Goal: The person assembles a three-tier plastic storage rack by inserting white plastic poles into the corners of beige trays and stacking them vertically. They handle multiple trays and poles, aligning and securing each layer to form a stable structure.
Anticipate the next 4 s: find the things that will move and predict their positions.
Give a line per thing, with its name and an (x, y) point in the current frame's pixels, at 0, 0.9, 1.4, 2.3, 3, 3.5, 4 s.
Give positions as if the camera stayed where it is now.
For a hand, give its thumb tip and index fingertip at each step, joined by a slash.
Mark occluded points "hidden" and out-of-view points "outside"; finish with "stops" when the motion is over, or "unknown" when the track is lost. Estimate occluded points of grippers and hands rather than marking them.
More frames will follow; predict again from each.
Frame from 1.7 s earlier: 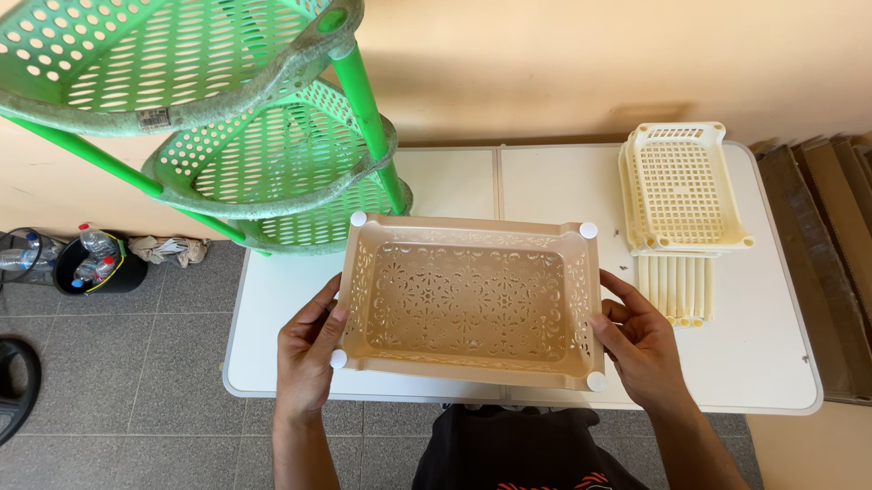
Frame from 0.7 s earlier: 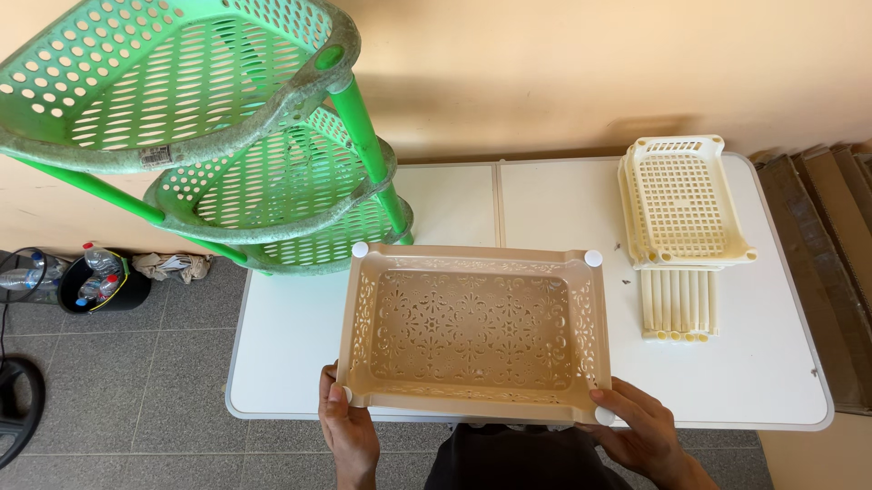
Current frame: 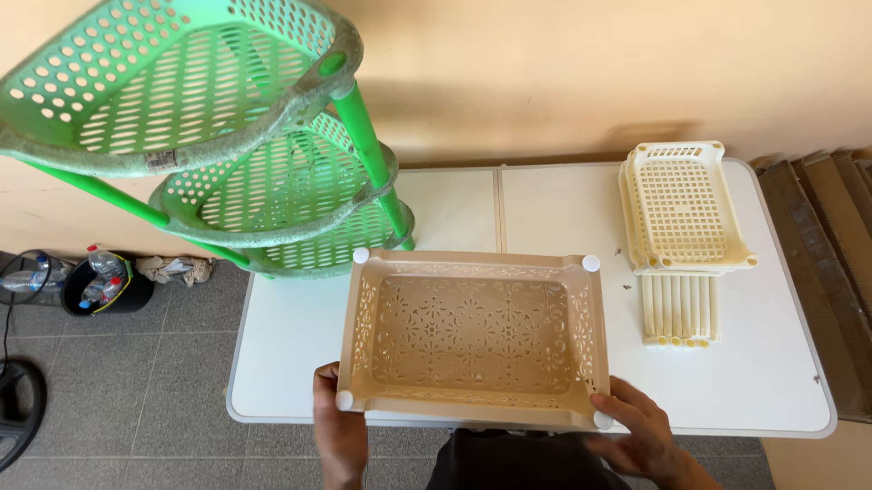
left hand: (327, 387)/(348, 372) (375, 274)/(367, 245) (379, 274)/(374, 248) (374, 275)/(369, 249) (365, 274)/(364, 256) (386, 283)/(359, 258) (367, 357)/(348, 320)
right hand: (594, 427)/(601, 393) (552, 291)/(574, 241) (554, 289)/(574, 239) (546, 299)/(565, 247) (554, 298)/(576, 255) (555, 296)/(577, 256) (589, 347)/(580, 324)

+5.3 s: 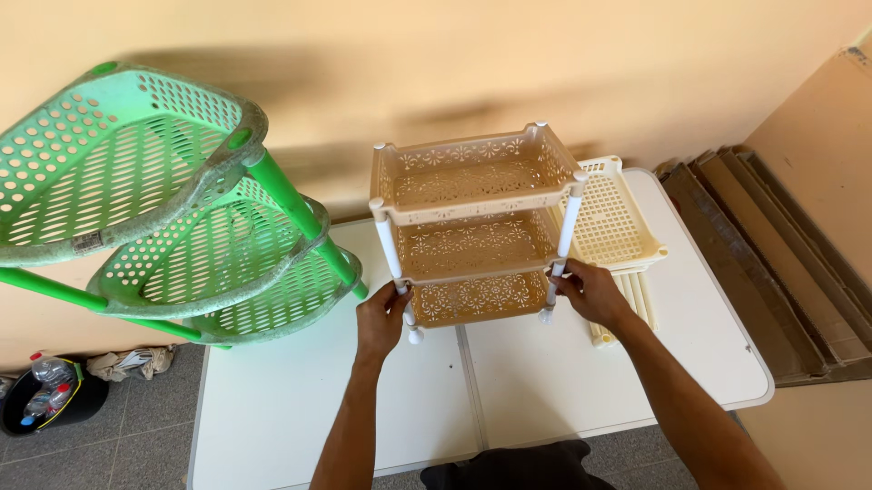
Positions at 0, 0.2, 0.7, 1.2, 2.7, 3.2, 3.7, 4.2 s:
beige three-tier rack with white poles: (477, 231) (474, 222) (473, 220) (464, 223) (458, 234) (462, 217) (482, 215) (496, 218)
left hand: (407, 293)/(405, 285) (410, 279)/(408, 274) (411, 273)/(409, 269) (388, 258)/(386, 249) (381, 252)/(367, 229) (394, 259)/(377, 235) (428, 273)/(413, 244) (514, 298)/(498, 261)
right hand: (555, 279)/(555, 273) (554, 262)/(553, 255) (553, 257)/(552, 252) (535, 280)/(534, 275) (496, 311)/(499, 303) (539, 258)/(539, 253) (561, 249)/(560, 247) (566, 233)/(564, 234)

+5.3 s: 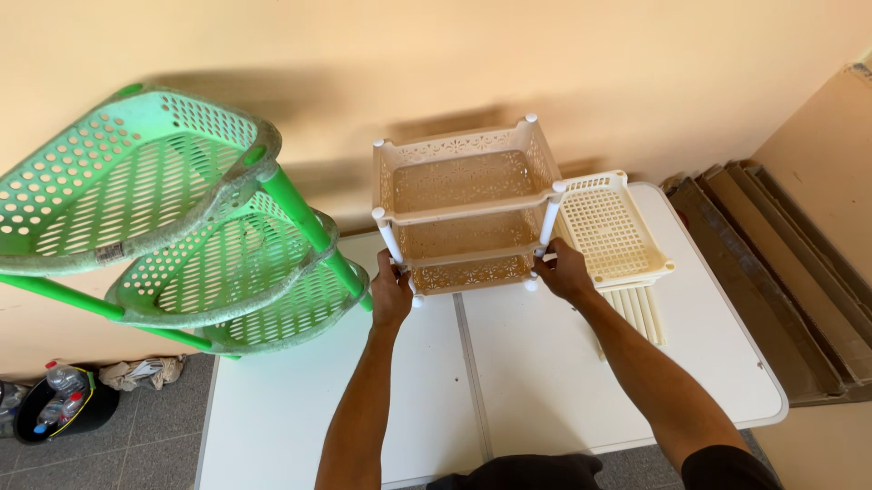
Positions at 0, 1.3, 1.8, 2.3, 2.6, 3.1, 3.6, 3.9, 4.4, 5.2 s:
cream lattice tray: (606, 230) (606, 230) (606, 230) (606, 230) (606, 230) (614, 237) (664, 289) (615, 342) (524, 356) (506, 348)
left hand: (407, 270)/(395, 251) (407, 269)/(392, 249) (452, 334)/(436, 323) (550, 346)/(545, 344) (573, 277)/(566, 273) (587, 265)/(580, 262) (570, 283)/(579, 285) (500, 314)/(532, 320) (429, 360)/(450, 358) (406, 358)/(433, 357)
right hand: (535, 258)/(543, 254) (529, 255)/(538, 249) (549, 325)/(553, 319) (627, 382)/(621, 379) (682, 278)/(684, 275) (657, 255)/(660, 254) (734, 292)/(725, 285) (670, 308)/(660, 296) (577, 286)/(564, 264) (607, 332)/(588, 323)

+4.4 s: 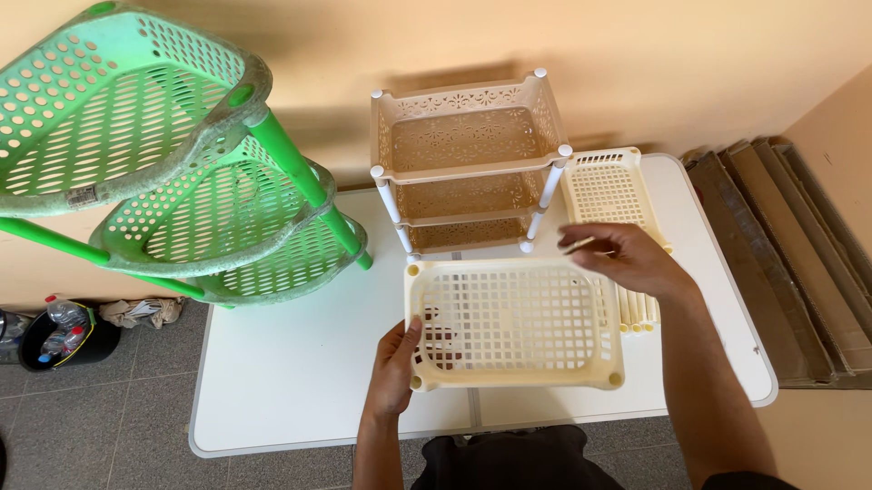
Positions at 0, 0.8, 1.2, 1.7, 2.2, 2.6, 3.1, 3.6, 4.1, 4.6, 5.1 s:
cream lattice tray: (512, 323) (495, 314) (498, 305) (509, 299) (509, 298) (500, 306) (500, 307) (479, 281) (467, 288) (475, 279) (506, 267)
left hand: (414, 321)/(437, 320) (391, 318)/(420, 318) (402, 325)/(421, 315) (398, 331)/(396, 311) (399, 330)/(395, 312) (399, 321)/(400, 304) (396, 319)/(401, 301) (411, 291)/(406, 282) (442, 281)/(450, 273) (435, 282)/(438, 273) (404, 294)/(407, 271)
right hand: (574, 255)/(563, 231) (600, 304)/(581, 295) (602, 312)/(589, 292) (608, 307)/(609, 292) (607, 307)/(607, 291) (607, 304)/(602, 278) (605, 301)/(599, 277) (554, 337)/(548, 299) (473, 388)/(470, 329) (507, 352)/(507, 313) (610, 288)/(615, 270)

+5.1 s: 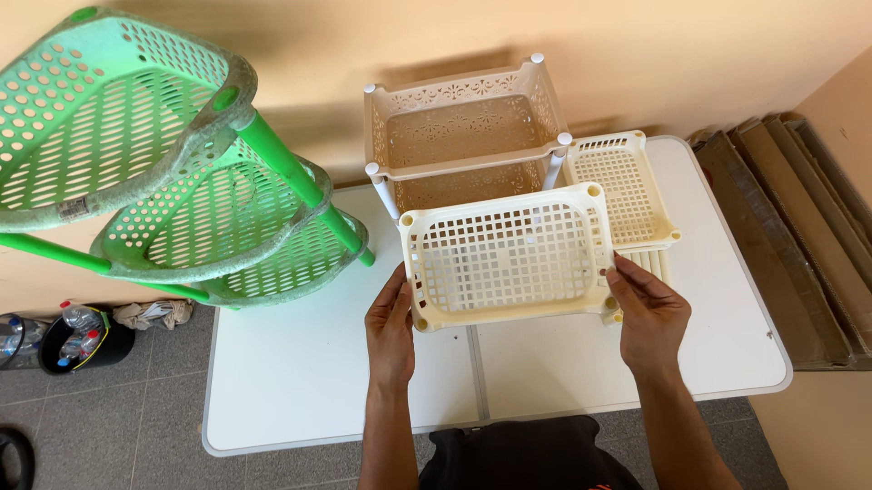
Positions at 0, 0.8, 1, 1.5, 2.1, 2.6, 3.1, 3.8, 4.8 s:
cream lattice tray: (507, 257) (531, 265) (533, 283) (544, 286) (507, 272) (505, 294) (494, 302) (490, 310) (480, 323)
left hand: (404, 289)/(407, 266) (513, 339)/(495, 280) (564, 359)/(539, 287) (582, 373)/(559, 296) (423, 300)/(421, 272) (396, 289)/(413, 271) (384, 291)/(414, 288) (413, 329)/(415, 316) (417, 337)/(413, 328)
right hand: (614, 275)/(618, 256) (581, 268)/(584, 252) (550, 274)/(550, 260) (557, 274)/(541, 282) (595, 262)/(588, 254) (595, 255)/(576, 258) (582, 258)/(566, 275) (571, 299)/(564, 291) (543, 314)/(540, 310)

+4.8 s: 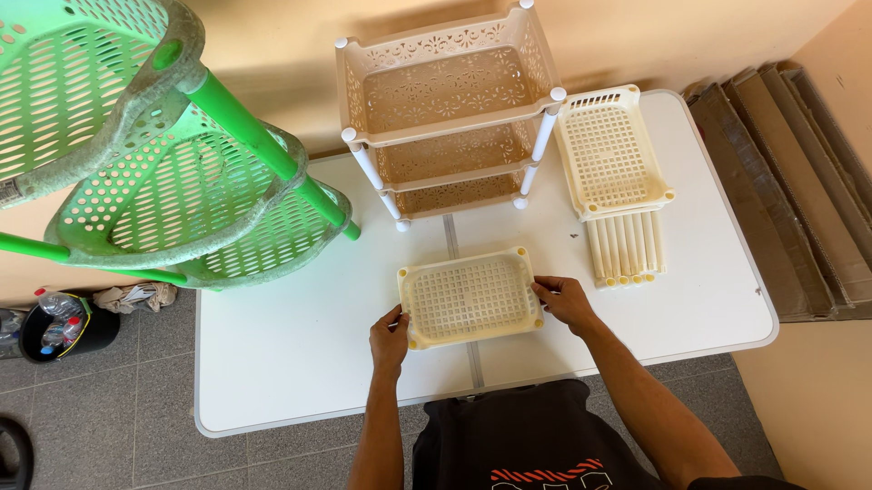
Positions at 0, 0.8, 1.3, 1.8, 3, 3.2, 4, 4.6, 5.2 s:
cream lattice tray: (470, 298) (472, 270) (473, 298) (475, 300) (468, 305) stops
short cream plastic pole: hidden hidden hidden hidden (601, 249) (601, 249) (540, 299) (412, 347) (415, 352)
left hand: (406, 315)/(402, 306) (403, 306)/(400, 293) (401, 314)/(397, 303) (420, 311)/(411, 303) (502, 288)/(500, 277) (562, 301)/(559, 290) (548, 309)/(545, 290) (410, 352)/(403, 338) (414, 359)/(404, 346)
right hand: (533, 285)/(531, 282) (555, 264)/(546, 270) (545, 283)/(542, 276) (527, 292)/(536, 282) (584, 293)/(599, 278) (599, 289)/(610, 270) (550, 311)/(550, 298) (415, 354)/(408, 339) (415, 360)/(410, 347)

